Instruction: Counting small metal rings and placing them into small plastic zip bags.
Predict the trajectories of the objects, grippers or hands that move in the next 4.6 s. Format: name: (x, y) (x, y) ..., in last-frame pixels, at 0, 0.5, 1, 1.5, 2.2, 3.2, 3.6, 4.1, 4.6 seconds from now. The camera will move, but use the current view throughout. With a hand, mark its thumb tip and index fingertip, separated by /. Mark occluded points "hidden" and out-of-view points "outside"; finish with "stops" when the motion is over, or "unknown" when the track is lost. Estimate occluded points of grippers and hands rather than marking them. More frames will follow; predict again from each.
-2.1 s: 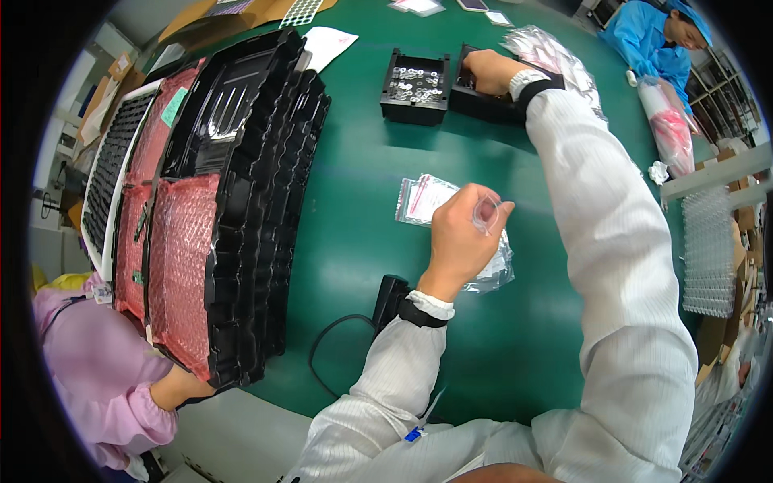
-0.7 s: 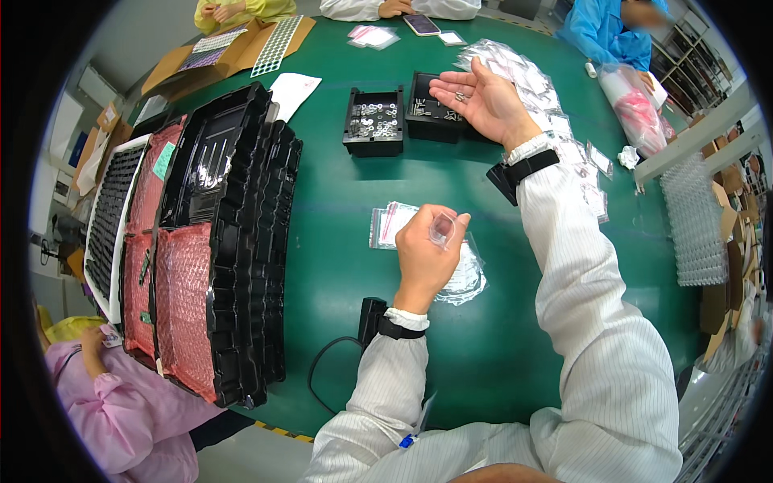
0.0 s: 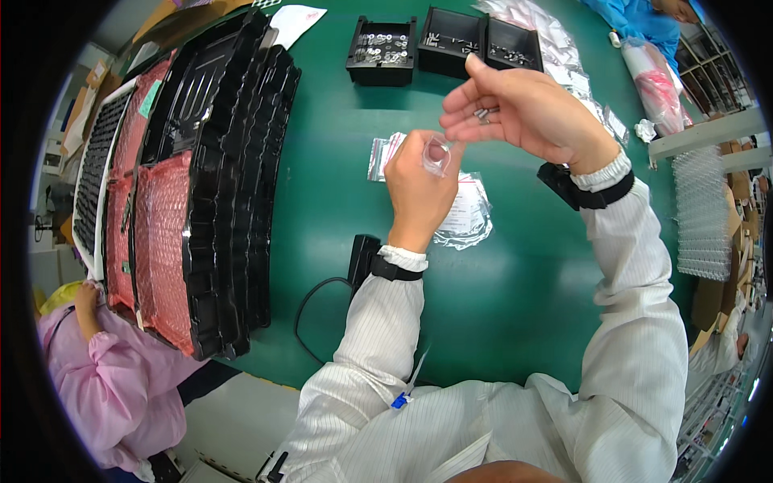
small clear zip bag with label: (436, 156) (439, 153) (449, 156) (463, 157) (458, 161) (447, 155) (439, 154) (429, 153) (418, 148)
bunch of small metal rings: hidden hidden hidden hidden hidden (409, 34) (398, 34) (419, 44) (448, 135)
left hand: (460, 148)/(442, 144) (453, 153)/(441, 142) (470, 146)/(454, 146) (467, 155)/(457, 147) (468, 157)/(459, 146) (470, 145)/(453, 146) (464, 143)/(448, 145) (453, 142)/(435, 143) (435, 140)/(418, 130)
right hand: (475, 56)/(454, 108) (432, 113)/(440, 140) (395, 48)/(396, 31) (390, 52)/(386, 46) (388, 54)/(388, 47) (401, 15)/(398, 17) (392, 19)/(392, 22) outside/(394, 25) (413, 69)/(429, 130)

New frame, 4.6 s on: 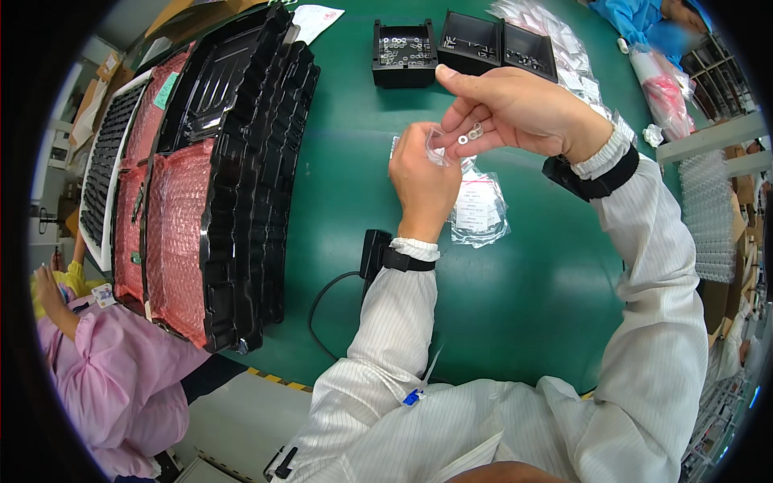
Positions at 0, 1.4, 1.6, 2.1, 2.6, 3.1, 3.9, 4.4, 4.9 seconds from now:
small clear zip bag with label: (437, 147) (468, 151) (470, 152) (488, 158) (494, 160) (541, 153) (540, 145) hidden hidden
small clear zip bag with label: hidden hidden hidden hidden hidden hidden hidden (447, 176) (436, 164)
left hand: (454, 140)/(438, 130) (468, 152)/(469, 143) (471, 152)/(473, 144) (484, 159)/(488, 151) (492, 158)/(494, 150) (489, 146)/(492, 146) (499, 153)/(491, 145) (454, 211)/(442, 174) (422, 177)/(421, 163)
right hand: (440, 69)/(452, 130) (503, 154)/(500, 153) (506, 156)/(507, 157) (509, 157)/(511, 155) (508, 162)/(511, 159) (560, 141)/(559, 140) (563, 136)/(559, 134) (565, 128)/(561, 132) (460, 182)/(462, 174)

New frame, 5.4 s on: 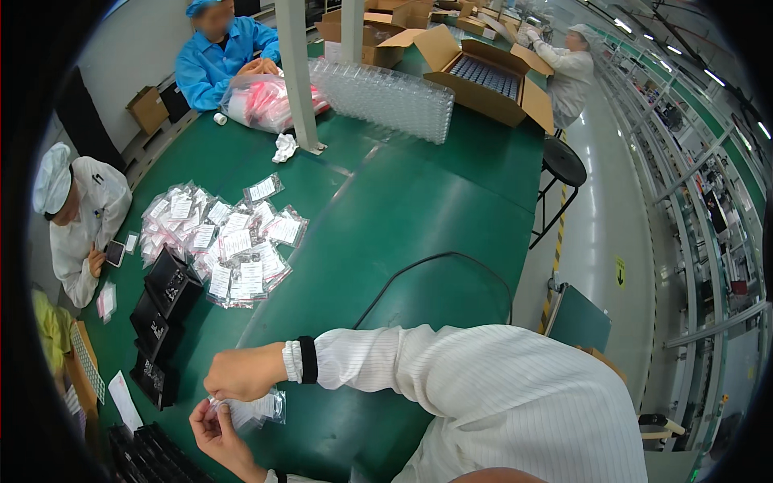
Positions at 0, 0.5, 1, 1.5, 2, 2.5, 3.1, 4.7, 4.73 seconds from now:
small clear zip bag with label: (222, 405) (203, 399) (191, 371) (199, 362) (203, 366) (209, 359) (212, 369) (209, 398) (208, 395)
left hand: (218, 405)/(209, 401) (202, 397)/(190, 409) (210, 393)/(210, 391) (208, 396)/(216, 389) (220, 387)/(219, 380) (221, 384)/(223, 378) (219, 387)/(224, 382) (217, 393)/(227, 393) (217, 395)/(227, 395)
right hand: (226, 400)/(226, 397) (217, 384)/(216, 379) (218, 393)/(221, 387) (225, 394)/(223, 383) (227, 385)/(222, 381) (228, 381)/(227, 373) (229, 383)/(229, 376) (217, 389)/(217, 382) (216, 392)/(217, 385)

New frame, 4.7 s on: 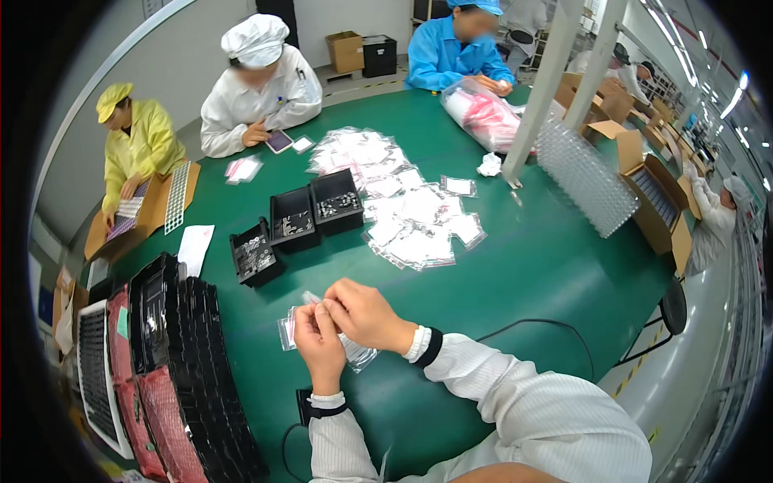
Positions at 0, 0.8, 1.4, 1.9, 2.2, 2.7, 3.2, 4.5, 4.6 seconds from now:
small clear zip bag with label: (313, 301) (319, 299) (319, 308) (329, 302) (339, 296) (341, 300) (362, 312) (352, 323) (354, 322)
left hand: (320, 306)/(327, 313) (323, 302)/(328, 308) (318, 310)/(320, 315) (334, 305)/(333, 314) (338, 307)/(335, 318) (351, 309)/(346, 316) (364, 321)/(353, 293) (369, 309)/(355, 316) (370, 309)/(356, 315)
right hand: (327, 304)/(331, 299) (334, 300)/(337, 297) (332, 307)/(335, 302) (342, 300)/(340, 283) (353, 297)/(342, 271) (351, 295)/(340, 272) (358, 314)/(344, 281) (348, 199)/(347, 195) (347, 201)/(345, 197)

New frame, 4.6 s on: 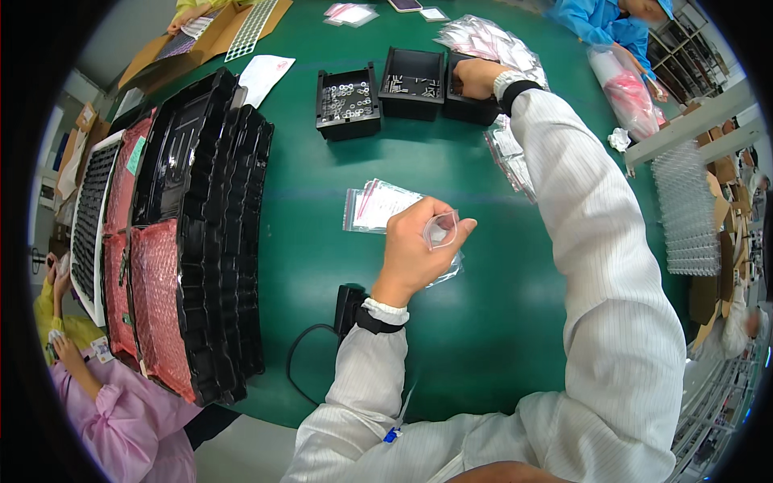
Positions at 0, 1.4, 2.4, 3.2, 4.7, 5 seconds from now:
small clear zip bag with label: (441, 231) (429, 231) (406, 206) (404, 204) (406, 206) (410, 205)
bunch of short metal fasteners: hidden (485, 75) (471, 118) hidden hidden hidden
left hand: (467, 223)/(446, 224) (459, 223)/(442, 223) (429, 197)/(405, 196) (427, 191)/(405, 192) (427, 191)/(414, 198) (431, 191)/(416, 197)
right hand: (460, 92)/(457, 87) (486, 62)/(480, 65) (487, 77)/(459, 103) (437, 107)/(437, 98) (407, 51)/(400, 62) (398, 54)/(403, 60)

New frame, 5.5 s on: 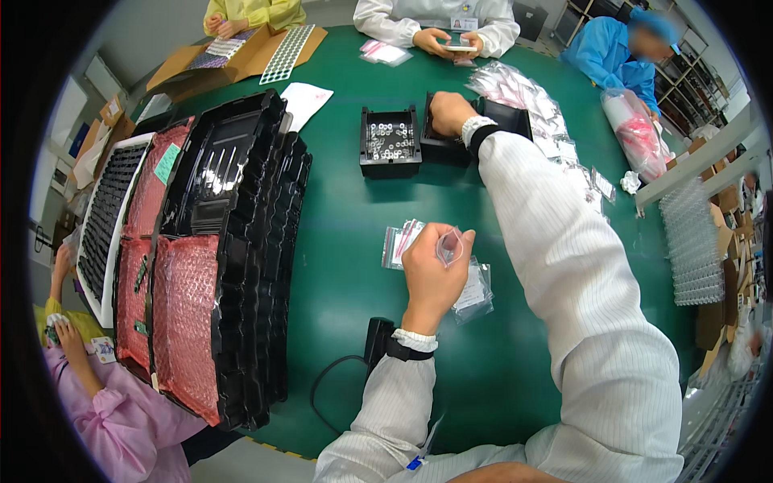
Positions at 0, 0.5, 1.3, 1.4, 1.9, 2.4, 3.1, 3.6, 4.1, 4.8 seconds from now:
small clear zip bag with label: (449, 248) (448, 245) (433, 236) (433, 234) (436, 238) (442, 236) (447, 238) (441, 238) (442, 239) (435, 239)
left hand: (471, 234)/(457, 240) (470, 232)/(456, 237) (454, 225)/(434, 226) (450, 227)/(431, 224) (448, 232)/(432, 222) (457, 223)/(439, 225) (458, 235)/(445, 225) (456, 227)/(442, 226) stops
right hand: (438, 121)/(438, 115) (447, 107)/(455, 110) (469, 155)/(457, 192) (460, 172)/(450, 209) (435, 212)/(438, 227) (403, 138)/(404, 125) (381, 136)/(384, 132) (379, 138)/(385, 134) (396, 112)/(394, 113) (403, 105)/(398, 111)

